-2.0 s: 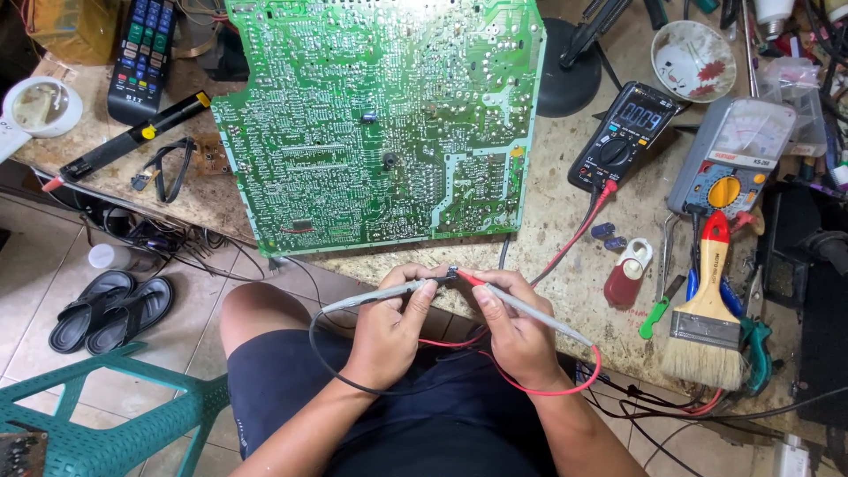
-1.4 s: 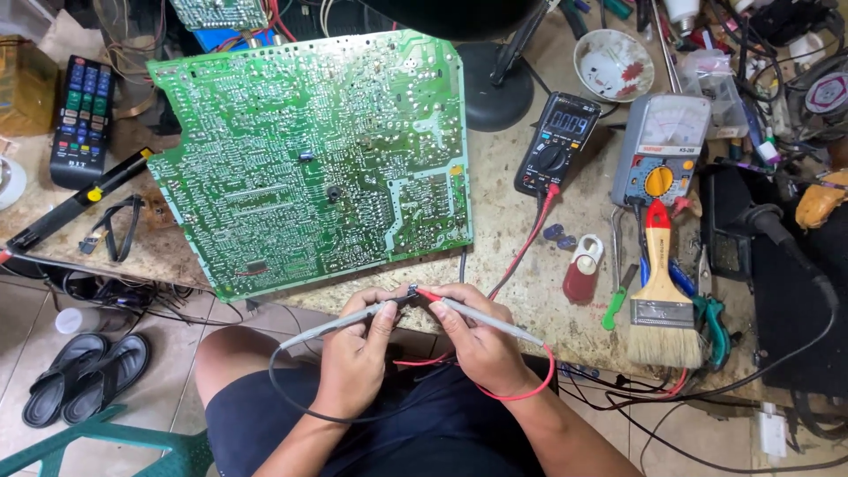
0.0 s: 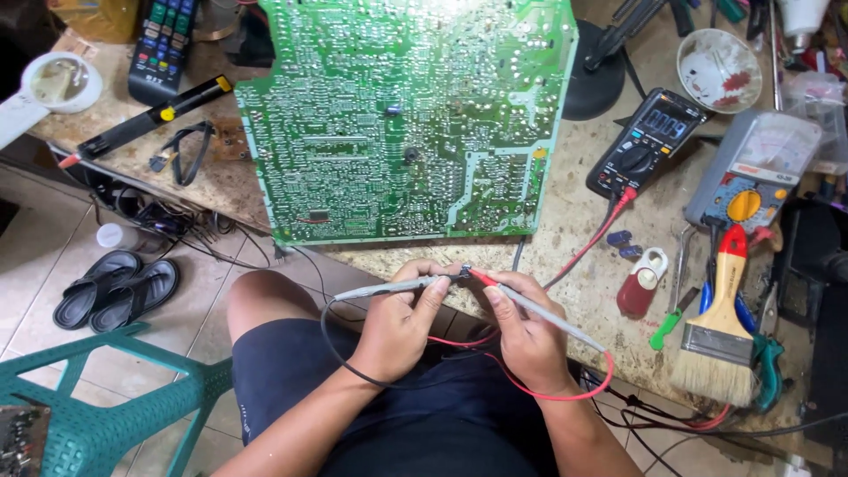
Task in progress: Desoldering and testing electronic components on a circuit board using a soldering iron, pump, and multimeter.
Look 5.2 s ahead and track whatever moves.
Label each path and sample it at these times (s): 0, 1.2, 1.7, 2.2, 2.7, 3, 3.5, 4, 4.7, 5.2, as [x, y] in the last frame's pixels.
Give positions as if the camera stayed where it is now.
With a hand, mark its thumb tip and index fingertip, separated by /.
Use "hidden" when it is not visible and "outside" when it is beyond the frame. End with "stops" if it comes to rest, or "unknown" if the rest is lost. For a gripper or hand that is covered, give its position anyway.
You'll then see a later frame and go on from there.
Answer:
large TV circuit board: [403, 117] [403, 117] [403, 117] [403, 117] [403, 117] [403, 117] [403, 117] [403, 117] [410, 133] [415, 189]
black-tipped multimeter probe: [394, 286] [391, 288] [398, 289] [401, 288] [402, 288] [404, 287] [499, 394] [727, 344] [690, 355] [690, 355]
red-tipped multimeter probe: [537, 309] [537, 307] [541, 310] [543, 314] [544, 314] [545, 315] [536, 400] [737, 339] [695, 354] [695, 354]
left hand: [444, 277]/[448, 275] [443, 283]/[449, 276] [448, 277]/[454, 272] [439, 283]/[450, 279] [440, 283]/[452, 272] [444, 283]/[456, 271] [488, 325]/[488, 299] [474, 288]/[470, 274] [252, 185]/[252, 156] [246, 247]/[246, 229]
right hand: [491, 288]/[488, 277] [492, 289]/[486, 276] [490, 283]/[488, 271] [501, 293]/[492, 275] [500, 296]/[493, 279] [499, 296]/[492, 279] [506, 385]/[508, 355] [715, 320]/[729, 302] [568, 169]/[561, 125] [565, 221]/[571, 203]

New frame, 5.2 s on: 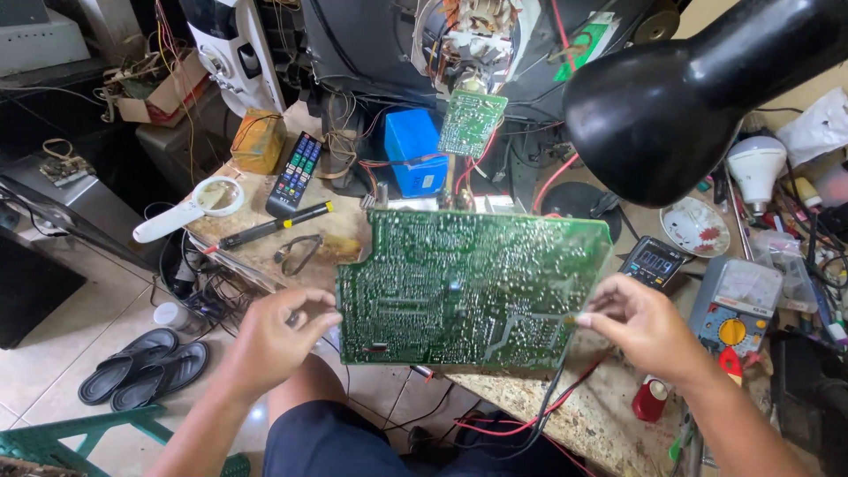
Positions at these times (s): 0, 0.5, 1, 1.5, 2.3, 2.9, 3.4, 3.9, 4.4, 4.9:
large TV circuit board: [466, 289] [490, 379] [458, 293] [438, 260] stops
bunch of red wires: hidden [496, 276] [496, 276] [496, 276] [496, 276] [523, 216] [524, 228] [539, 237] [542, 216] [535, 206]
left hand: [335, 321]/[337, 307] [311, 363]/[315, 358] [310, 285]/[322, 284] [334, 271]/[333, 279] [450, 256]/[448, 242] [470, 253]/[477, 227] [496, 265]/[496, 247] [534, 255]/[538, 249] [538, 241]/[538, 251] [529, 228]/[519, 230]
right hand: [582, 324]/[586, 311] [618, 376]/[625, 365] [577, 275]/[581, 278] [549, 256]/[561, 268] [511, 185]/[497, 181] [500, 182]/[489, 174] [524, 180]/[487, 158] [576, 183]/[511, 185] [564, 198]/[544, 195] [547, 188]/[536, 179]

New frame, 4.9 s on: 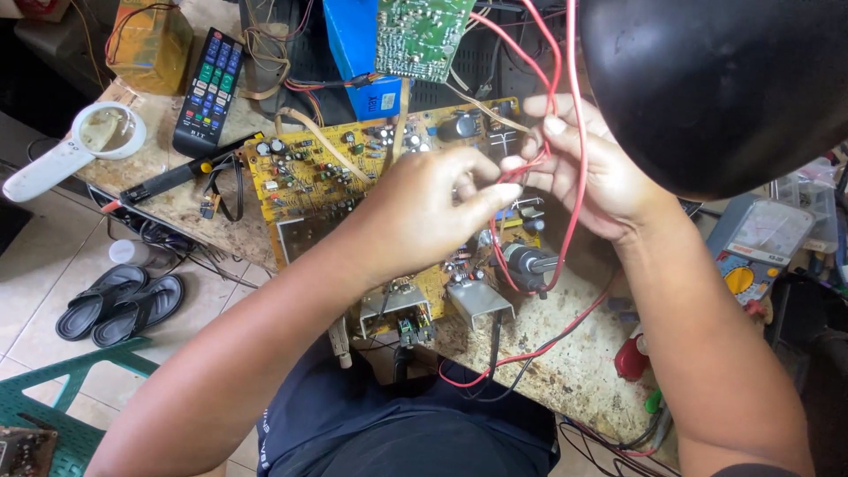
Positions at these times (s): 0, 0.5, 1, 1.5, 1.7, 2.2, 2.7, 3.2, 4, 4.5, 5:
small dark capacitor: hidden [409, 204] [439, 186] [443, 192] [442, 198] [433, 204] [456, 202] stops
bunch of red wires: [525, 168] [503, 186] [504, 196] [496, 201] [499, 200] [489, 195] [456, 211] [434, 221] [437, 203] [446, 193] [451, 192]
left hand: [515, 198]/[503, 193] [413, 216]/[426, 187] [431, 200]/[446, 160] [434, 212]/[440, 174] [430, 213]/[444, 180] [419, 218]/[425, 201] [435, 219]/[443, 196] [436, 210]/[445, 208] [437, 200]/[443, 197] [436, 206]/[442, 205] [438, 204]/[440, 205]
right hand: [545, 128]/[532, 112] [501, 171]/[501, 117] [496, 184]/[497, 158] [504, 185]/[511, 174] [505, 178]/[510, 159] [499, 167]/[502, 153] [474, 180]/[474, 168] [475, 212]/[474, 199] [474, 215]/[470, 199] [476, 210]/[469, 191] [478, 210]/[468, 188]

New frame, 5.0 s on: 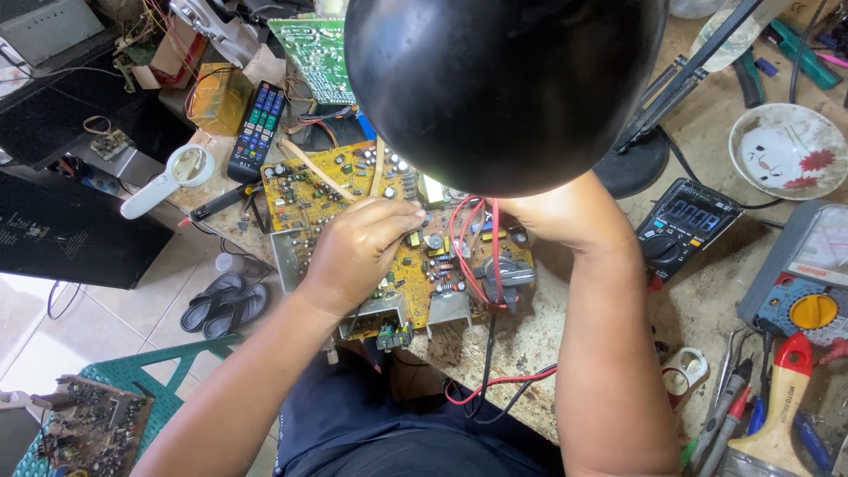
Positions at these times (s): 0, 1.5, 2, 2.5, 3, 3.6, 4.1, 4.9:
large TV circuit board: [398, 238] [398, 238] [398, 238] [398, 238] [398, 238] [392, 237] [408, 349] [443, 274]
small dark capacitor: [423, 215] [454, 222] [442, 221] [437, 222] [415, 226] hidden hidden hidden
bunch of red wires: [464, 212] [488, 173] [465, 234] [466, 214] [457, 206] [457, 206] [457, 206] hidden
left hand: [414, 223]/[418, 224] [433, 230]/[432, 229] [419, 228]/[425, 229] [421, 230]/[430, 227] [291, 242]/[313, 228] [250, 271]/[259, 268] [218, 351]/[224, 343] [311, 300]/[301, 309]
right hand: [487, 229]/[475, 208] [502, 193]/[482, 147] [482, 191]/[483, 175] [478, 190]/[476, 168] [535, 170]/[532, 160] [540, 220]/[533, 173] [590, 330]/[585, 300] [574, 303]/[568, 309]

